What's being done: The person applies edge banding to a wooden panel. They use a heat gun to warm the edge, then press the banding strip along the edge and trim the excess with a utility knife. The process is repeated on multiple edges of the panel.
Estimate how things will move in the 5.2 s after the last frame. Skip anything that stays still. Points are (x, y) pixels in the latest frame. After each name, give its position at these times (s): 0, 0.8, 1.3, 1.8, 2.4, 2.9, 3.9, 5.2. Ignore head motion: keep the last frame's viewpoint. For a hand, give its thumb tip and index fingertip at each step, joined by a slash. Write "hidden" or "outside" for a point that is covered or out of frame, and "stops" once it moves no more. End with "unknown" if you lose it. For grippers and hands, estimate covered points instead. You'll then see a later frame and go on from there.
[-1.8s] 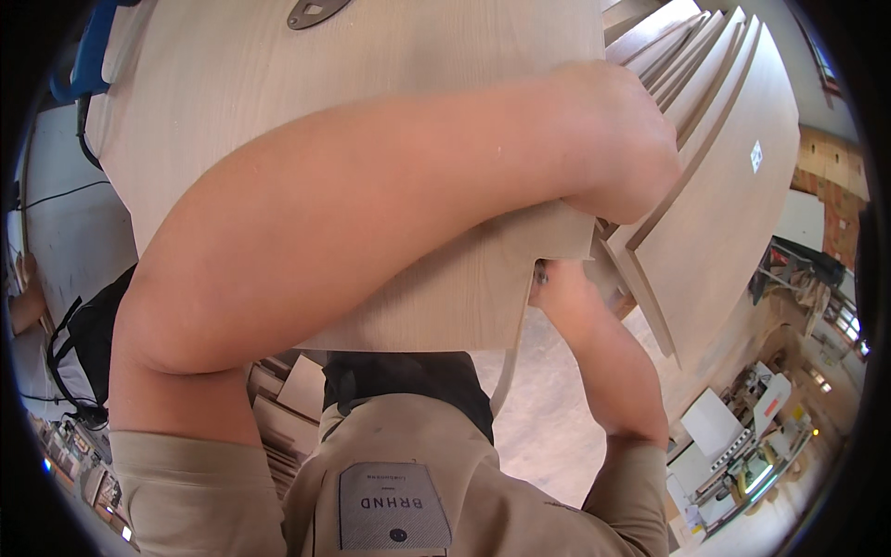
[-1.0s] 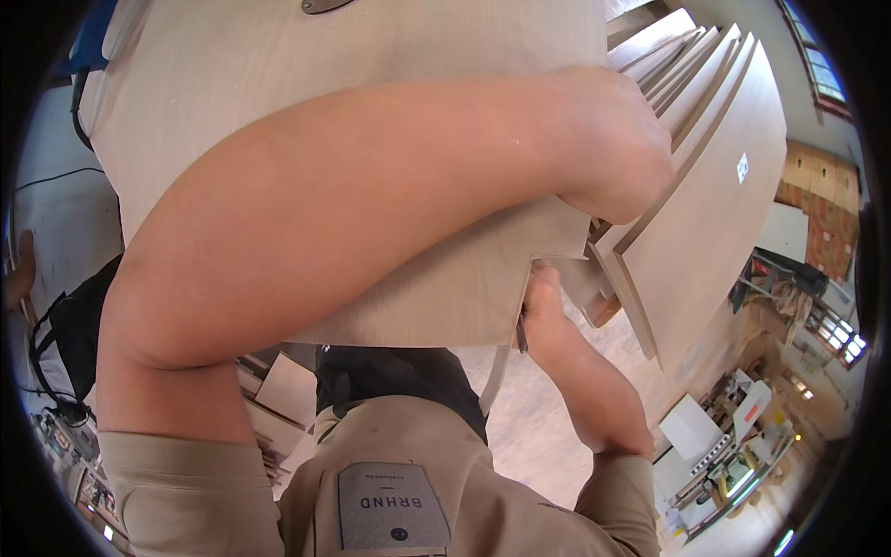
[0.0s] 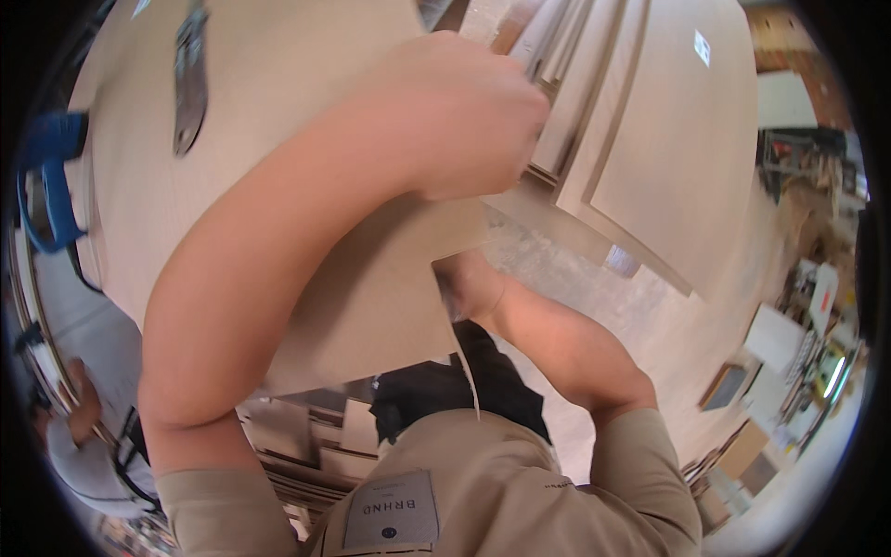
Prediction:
screwdriver with teal and yellow handle: (447, 292) (395, 313) (394, 314) (391, 361) (468, 311) (475, 300) (517, 245) (470, 324)
left hand: (500, 134)/(479, 132) (490, 130)/(467, 127) (500, 120)/(464, 117) (496, 120)/(464, 116) (505, 119)/(481, 120) (508, 113)/(501, 109) (508, 105)/(501, 105) (499, 170)/(498, 169)
right hand: (411, 292)/(401, 276) (377, 320)/(362, 308) (382, 323)/(376, 312) (389, 371)/(390, 360) (435, 333)/(420, 336) (507, 299)/(452, 308) (464, 232)/(464, 229) (439, 319)/(427, 232)

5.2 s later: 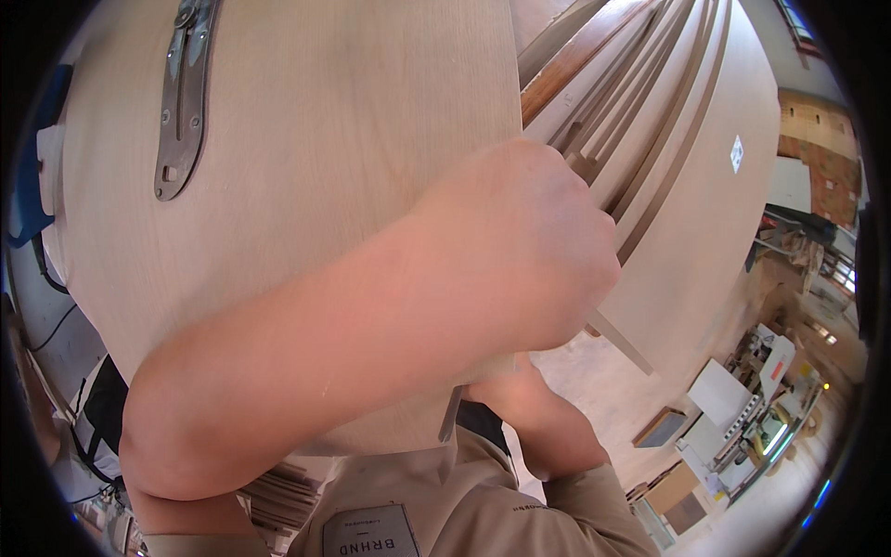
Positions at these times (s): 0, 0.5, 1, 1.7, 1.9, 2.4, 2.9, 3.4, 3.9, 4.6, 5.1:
screwdriver with teal and yellow handle: (457, 397) (501, 391) (465, 398) (485, 403) (488, 403) (544, 359) (438, 354) (485, 356) (444, 370) (396, 384) (404, 374)
left hand: (527, 273)/(524, 267) (534, 281)/(530, 274) (528, 275)/(528, 276) (523, 290)/(514, 276) (513, 299)/(508, 273) (518, 287)/(512, 266) (494, 264)/(500, 259) (491, 290)/(507, 277) (490, 276)/(512, 268) (521, 225)/(515, 229) (532, 226)/(517, 226)
right hand: (425, 382)/(430, 299) (438, 373)/(440, 309) (419, 375)/(429, 311) (430, 347)/(444, 283) (440, 350)/(446, 296) (481, 298)/(476, 287) (356, 306)/(359, 263) (407, 262)/(415, 245) (384, 316)/(371, 308) (324, 334)/(315, 324) (364, 350)/(357, 335)

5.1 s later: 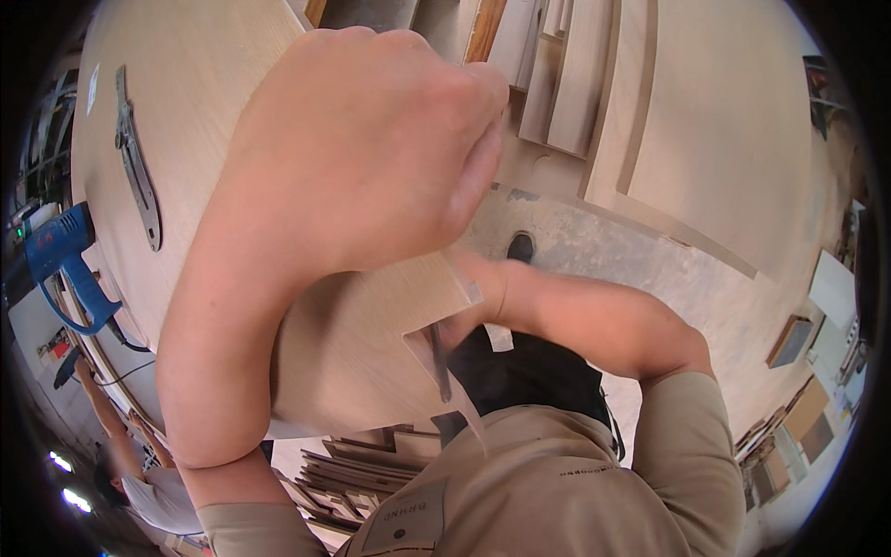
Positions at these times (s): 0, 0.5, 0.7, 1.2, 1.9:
right hand: (387, 322)/(369, 308) (408, 322)/(400, 316) (416, 322)/(411, 317) (424, 353)/(414, 344) (417, 332)/(413, 331)

